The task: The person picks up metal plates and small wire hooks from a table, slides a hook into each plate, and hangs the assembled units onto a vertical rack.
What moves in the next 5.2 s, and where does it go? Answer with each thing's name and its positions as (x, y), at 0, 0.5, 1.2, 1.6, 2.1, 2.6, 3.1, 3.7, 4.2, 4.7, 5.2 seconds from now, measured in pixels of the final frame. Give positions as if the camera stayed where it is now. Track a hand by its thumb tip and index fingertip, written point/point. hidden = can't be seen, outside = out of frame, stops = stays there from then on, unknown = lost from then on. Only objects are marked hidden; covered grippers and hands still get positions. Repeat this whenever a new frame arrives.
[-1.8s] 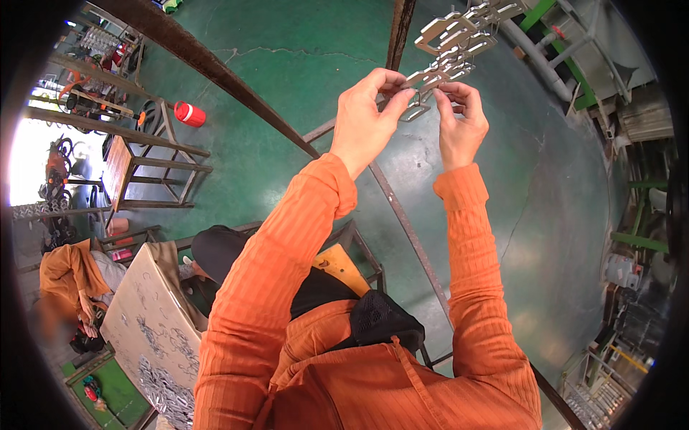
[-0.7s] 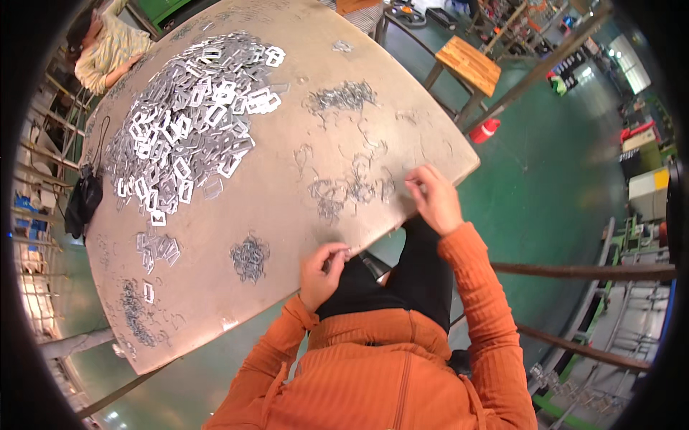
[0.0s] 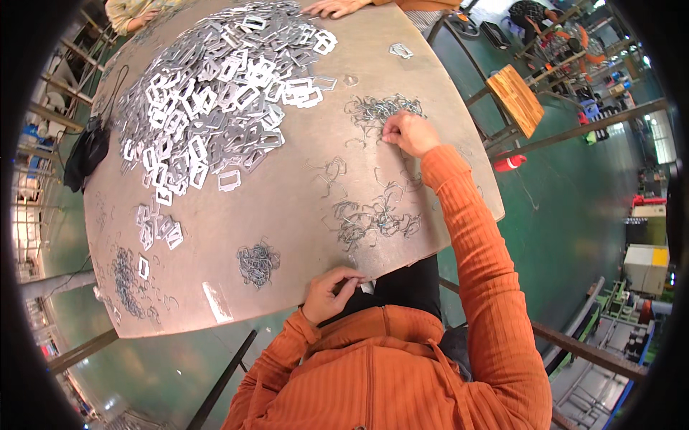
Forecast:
chain of metal plates and hooks: hidden hidden hidden hidden hidden hidden hidden (293, 200) (304, 209) (371, 237) (387, 232)
small wire hook: hidden hidden hidden hidden hidden hidden hidden (386, 156) (399, 191) (378, 227) (395, 219)
left hand: (351, 279)/(359, 276) (338, 269)/(345, 262) (339, 272)/(347, 268) (336, 271)/(343, 267) (338, 271)/(345, 266) (346, 269)/(353, 263) (249, 146)/(247, 129) (287, 214)/(278, 200) (296, 209)/(297, 204) (359, 242)/(358, 235) (334, 220)/(330, 208)
right hand: (386, 134)/(387, 132) (379, 129)/(380, 125) (379, 146)/(384, 139) (443, 142)/(444, 140) (377, 149)/(380, 144) (419, 136)/(418, 134) (385, 147)/(383, 145) (397, 152)/(393, 149) (400, 189)/(398, 188) (386, 228)/(384, 230) (394, 231)/(398, 230)

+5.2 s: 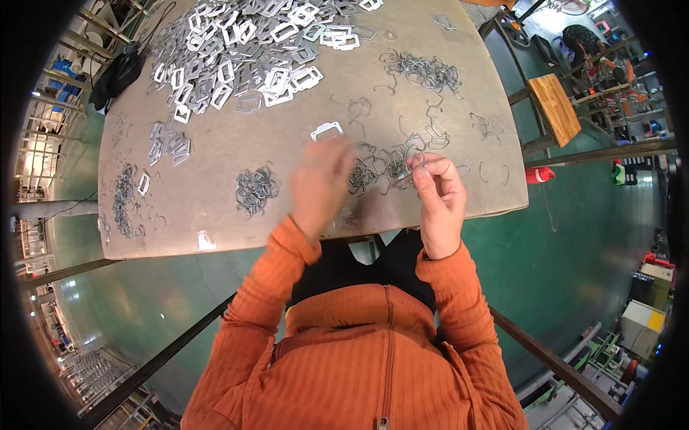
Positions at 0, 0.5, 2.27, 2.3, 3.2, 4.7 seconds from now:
chain of metal plates and hooks: (403, 172) (367, 175) (347, 152) (347, 152) (374, 153) (360, 169)
slotted metal plate: (326, 131) (311, 129) (332, 126) (332, 127) (349, 141) hidden
small wire hook: (415, 159) (371, 162) hidden hidden hidden hidden
left hand: (349, 155)/(347, 142) (309, 135)/(305, 126) (325, 143)/(321, 133) (326, 144)/(323, 134) (302, 126)/(299, 113) (325, 148)/(340, 99)
right hand: (411, 172)/(416, 172) (370, 173)/(377, 170) (395, 111)/(391, 109) (392, 112)/(389, 111) (394, 140)/(401, 143) (391, 163)/(407, 146)

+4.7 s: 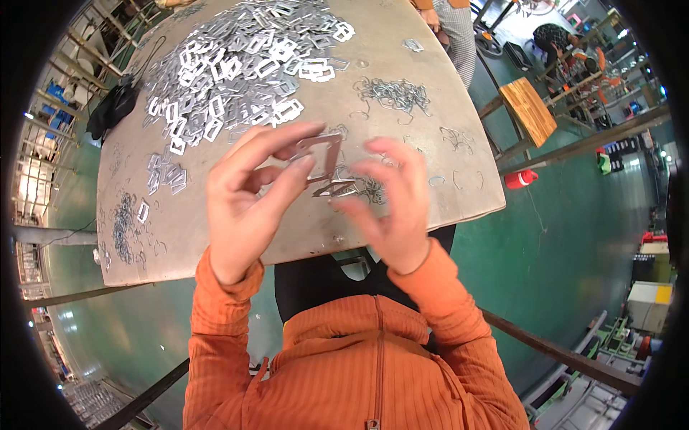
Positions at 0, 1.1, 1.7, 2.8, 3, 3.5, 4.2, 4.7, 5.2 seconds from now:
chain of metal plates and hooks: (335, 185) (389, 282) (387, 269) (387, 266) (390, 263) (387, 254) (387, 258) (381, 257) (378, 264)
slotted metal plate: (319, 157) (391, 282) (388, 272) (389, 266) (392, 263) (388, 254) (390, 259) (383, 259) hidden
small wire hook: hidden hidden hidden hidden (378, 112) (396, 249) (406, 260) (392, 262) (385, 267)
left hand: (305, 170)/(315, 129) (380, 286)/(389, 277) (381, 276)/(386, 267) (383, 269)/(388, 262) (384, 268)/(388, 261) (376, 260)/(379, 252) (306, 175)/(305, 164) (279, 135)/(278, 128) (371, 247)/(371, 234)
right hand: (365, 180)/(376, 163) (430, 189)/(433, 183) (411, 127)/(420, 113) (362, 89)/(363, 85) (385, 119)/(383, 115) (403, 254)/(400, 255) (408, 267)/(406, 265) (396, 267)/(395, 265) (389, 272)/(390, 271)

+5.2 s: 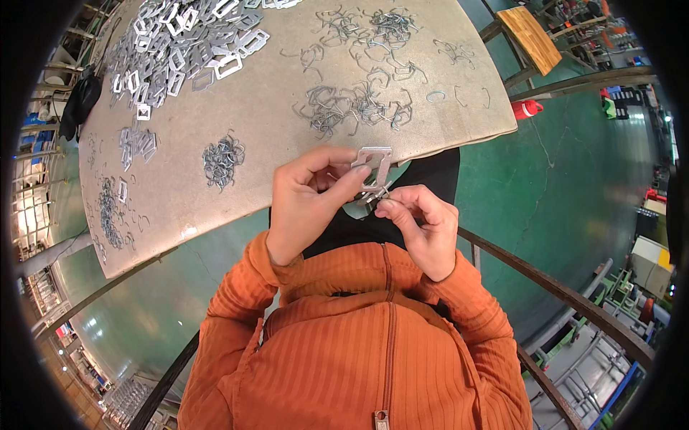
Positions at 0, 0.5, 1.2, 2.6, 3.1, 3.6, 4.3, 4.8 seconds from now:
chain of metal plates and hooks: (372, 193) (386, 191) (378, 198) (376, 192) (372, 196) (370, 196) (382, 194) (381, 184)
slotted metal plate: (372, 167) (386, 189) (381, 198) (378, 191) (383, 196) (378, 196) hidden hidden
slotted metal plate: hidden hidden (228, 64) (228, 64) (228, 64) (225, 63) (379, 166) (383, 184)
small wire hook: hidden hidden hidden (390, 182) (408, 188) (394, 197) (391, 199) hidden
left hand: (361, 172)/(360, 157) (374, 199)/(375, 185) (369, 207)/(375, 191) (368, 201)/(368, 187) (319, 155)/(317, 144) (231, 73)/(228, 63) (369, 178)/(357, 167) (373, 197)/(368, 188)
right hand: (388, 203)/(389, 201) (405, 195)/(406, 187) (335, 52)/(344, 48) (400, 187)/(416, 178) (410, 203)/(430, 208) (397, 208)/(413, 214) (394, 208)/(409, 214) (413, 96)/(414, 92)

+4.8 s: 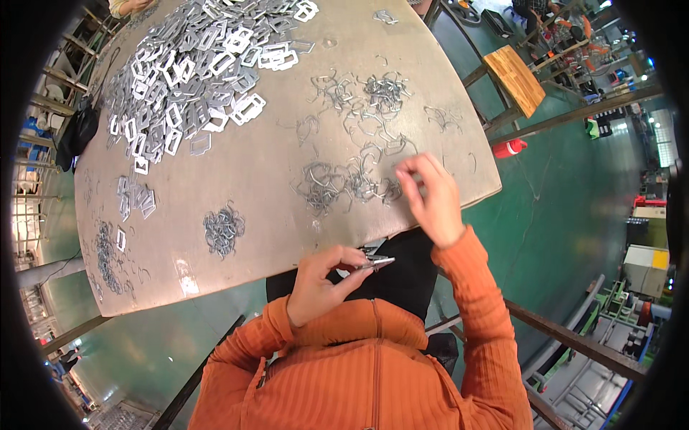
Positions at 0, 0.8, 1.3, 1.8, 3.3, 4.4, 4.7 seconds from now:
right hand: (404, 174)/(406, 171) (380, 121)/(378, 119) (358, 113)/(357, 107) (382, 108)/(381, 107) (358, 138)/(367, 134) (371, 135)/(374, 132) (357, 149)/(359, 144)

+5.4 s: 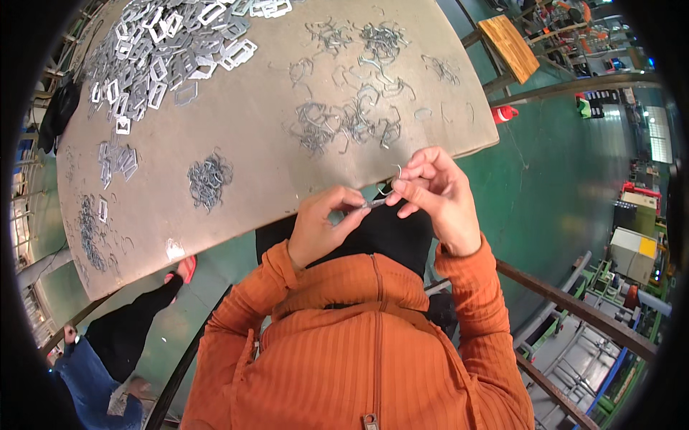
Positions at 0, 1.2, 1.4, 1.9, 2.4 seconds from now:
chain of metal plates and hooks: (372, 203) (368, 214) (365, 217) (367, 220) (374, 212)
slotted metal plate: (372, 203) (378, 215) (375, 217) hidden hidden
slotted metal plate: hidden hidden (174, 86) (350, 172) (371, 190)
small wire hook: (391, 183) (392, 217) (385, 218) (380, 222) hidden
left hand: (363, 211)/(358, 204) (198, 97)/(186, 85) (186, 89)/(180, 90) (337, 158)/(344, 144) (358, 196)/(362, 173)
right hand: (398, 183)/(408, 166) (394, 224)/(408, 230) (390, 223)/(403, 229) (383, 227)/(395, 229) (386, 224)/(400, 226)

